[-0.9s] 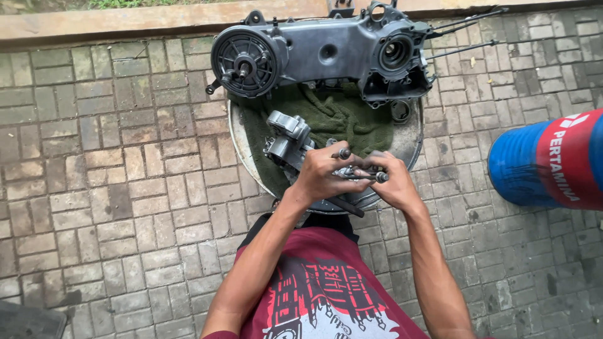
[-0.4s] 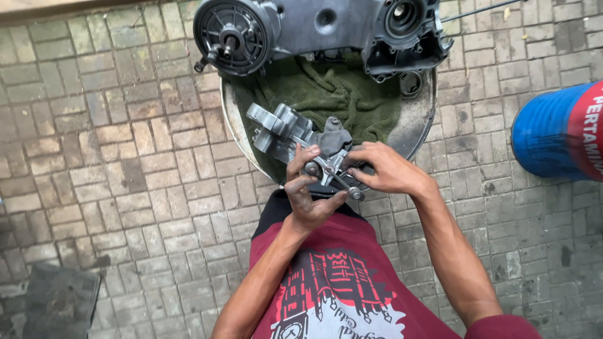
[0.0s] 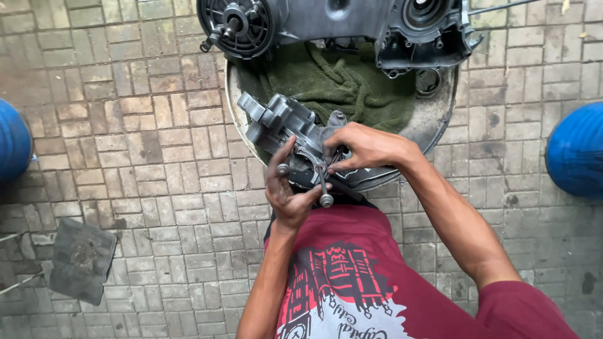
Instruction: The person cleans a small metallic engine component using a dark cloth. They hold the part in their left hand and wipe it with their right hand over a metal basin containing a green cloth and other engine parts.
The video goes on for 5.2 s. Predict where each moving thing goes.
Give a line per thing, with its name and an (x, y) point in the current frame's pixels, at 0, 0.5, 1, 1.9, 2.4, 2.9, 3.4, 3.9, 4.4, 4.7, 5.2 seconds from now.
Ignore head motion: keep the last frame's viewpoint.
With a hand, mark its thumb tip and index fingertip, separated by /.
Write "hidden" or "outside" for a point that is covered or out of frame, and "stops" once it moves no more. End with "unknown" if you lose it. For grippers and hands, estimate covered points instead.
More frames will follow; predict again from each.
thin dark metal scraper: hidden hidden hidden hidden (334, 181) (327, 174) (327, 174) (330, 177) (327, 176) (361, 187) (335, 176)
left hand: (334, 184)/(286, 148) (327, 178)/(293, 139) (326, 177)/(295, 143) (328, 173)/(297, 140) (323, 172)/(300, 143) (322, 172)/(301, 143) (324, 170)/(300, 141) (324, 170)/(302, 143) (322, 171)/(300, 143) (324, 170)/(300, 142) (322, 173)/(286, 152)
right hand: (327, 172)/(328, 163) (323, 179)/(326, 163) (326, 172)/(333, 150) (345, 162)/(344, 155) (331, 188)/(327, 174) (327, 191)/(325, 164) (329, 184)/(326, 158) (332, 192)/(322, 177) (334, 195)/(327, 162) (361, 208)/(371, 172) (338, 184)/(329, 164)

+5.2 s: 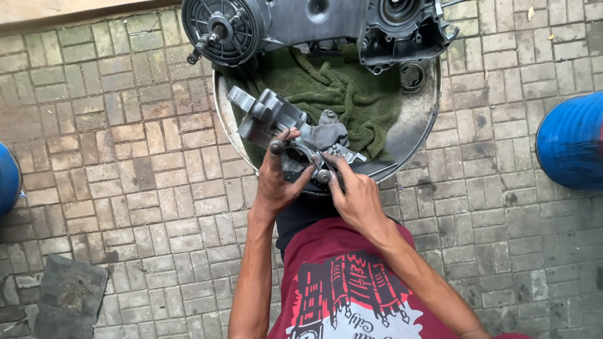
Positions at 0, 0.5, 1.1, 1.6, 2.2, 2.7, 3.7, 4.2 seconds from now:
thin dark metal scraper: (329, 168) (323, 166) (321, 168) (336, 173) (357, 179) (329, 170) (324, 166) (322, 163)
left hand: (315, 164)/(275, 136) (317, 162)/(289, 129) (317, 160)/(289, 129) (315, 162)/(288, 130) (315, 161)/(287, 131) (314, 160)/(285, 128) (314, 160)/(275, 134) (317, 162)/(288, 129)
right hand: (333, 176)/(322, 156) (326, 172)/(316, 151) (329, 183)/(324, 152) (325, 176)/(317, 141) (357, 193)/(358, 156) (329, 176)/(325, 161) (326, 172)/(309, 144) (335, 182)/(318, 153)

